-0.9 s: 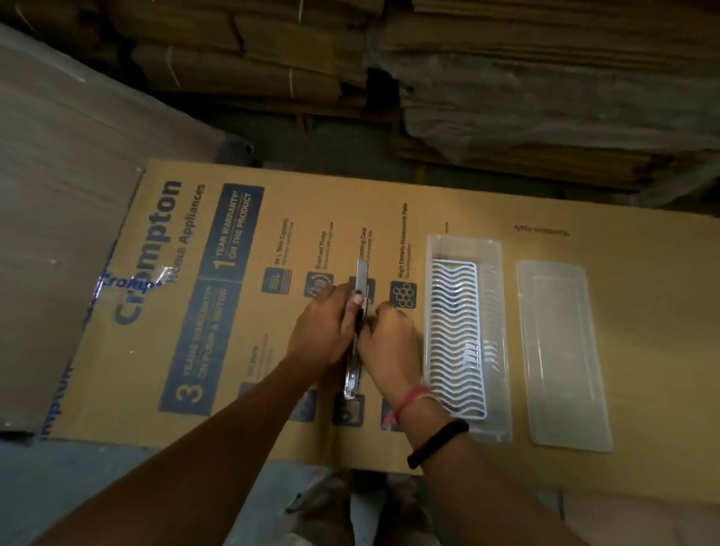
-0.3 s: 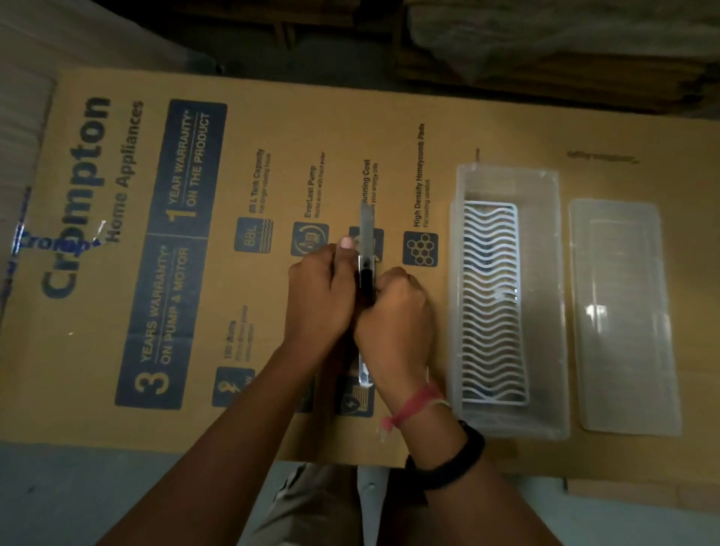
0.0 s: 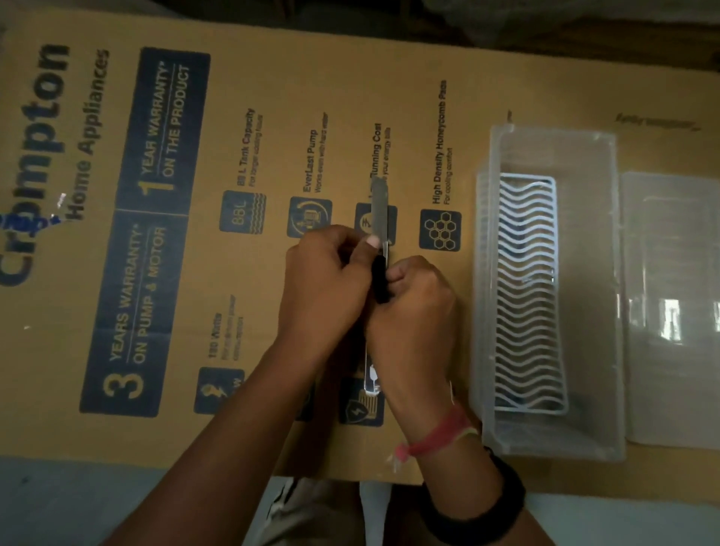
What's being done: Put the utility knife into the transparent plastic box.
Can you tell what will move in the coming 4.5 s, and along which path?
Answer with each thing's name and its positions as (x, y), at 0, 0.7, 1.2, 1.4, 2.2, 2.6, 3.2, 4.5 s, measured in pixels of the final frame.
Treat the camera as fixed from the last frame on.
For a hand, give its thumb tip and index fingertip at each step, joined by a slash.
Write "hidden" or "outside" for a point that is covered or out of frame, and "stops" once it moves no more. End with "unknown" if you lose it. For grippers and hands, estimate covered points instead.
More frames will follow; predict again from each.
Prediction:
metal utility knife: (378, 286) (393, 257) (390, 241) (397, 236) (395, 216) (475, 180) (551, 259) hidden
left hand: (372, 231)/(380, 248) (379, 230)/(388, 238) (371, 163)/(381, 170) (399, 174)/(404, 181) (407, 198)/(400, 186) (489, 158)/(482, 145) (545, 166)/(579, 145) outside
right hand: (381, 283)/(382, 280) (387, 246)/(398, 260) (386, 280)/(387, 267) (390, 273)/(394, 256) (371, 248)/(396, 212) (443, 226)/(443, 218) (524, 292)/(539, 285) (689, 256)/outside

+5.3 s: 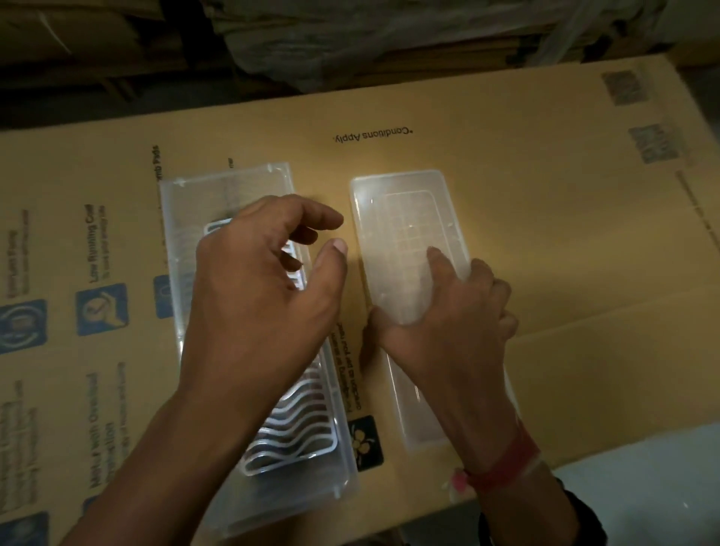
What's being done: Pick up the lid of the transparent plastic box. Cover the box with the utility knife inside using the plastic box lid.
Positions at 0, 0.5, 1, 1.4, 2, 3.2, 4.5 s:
translucent plastic box lid: (425, 302) (303, 345) (244, 337) (239, 335) (241, 335) (255, 352) (274, 336)
left hand: (342, 236)/(349, 211) (192, 246)/(194, 218) (167, 266)/(156, 226) (181, 264)/(164, 219) (191, 302)/(170, 246) (195, 393)/(201, 424) (167, 172)/(190, 213)
right hand: (368, 309)/(431, 248) (212, 365)/(318, 262) (166, 366)/(258, 276) (166, 362)/(261, 274) (181, 376)/(260, 282) (326, 430)/(334, 456) (293, 168)/(296, 195)

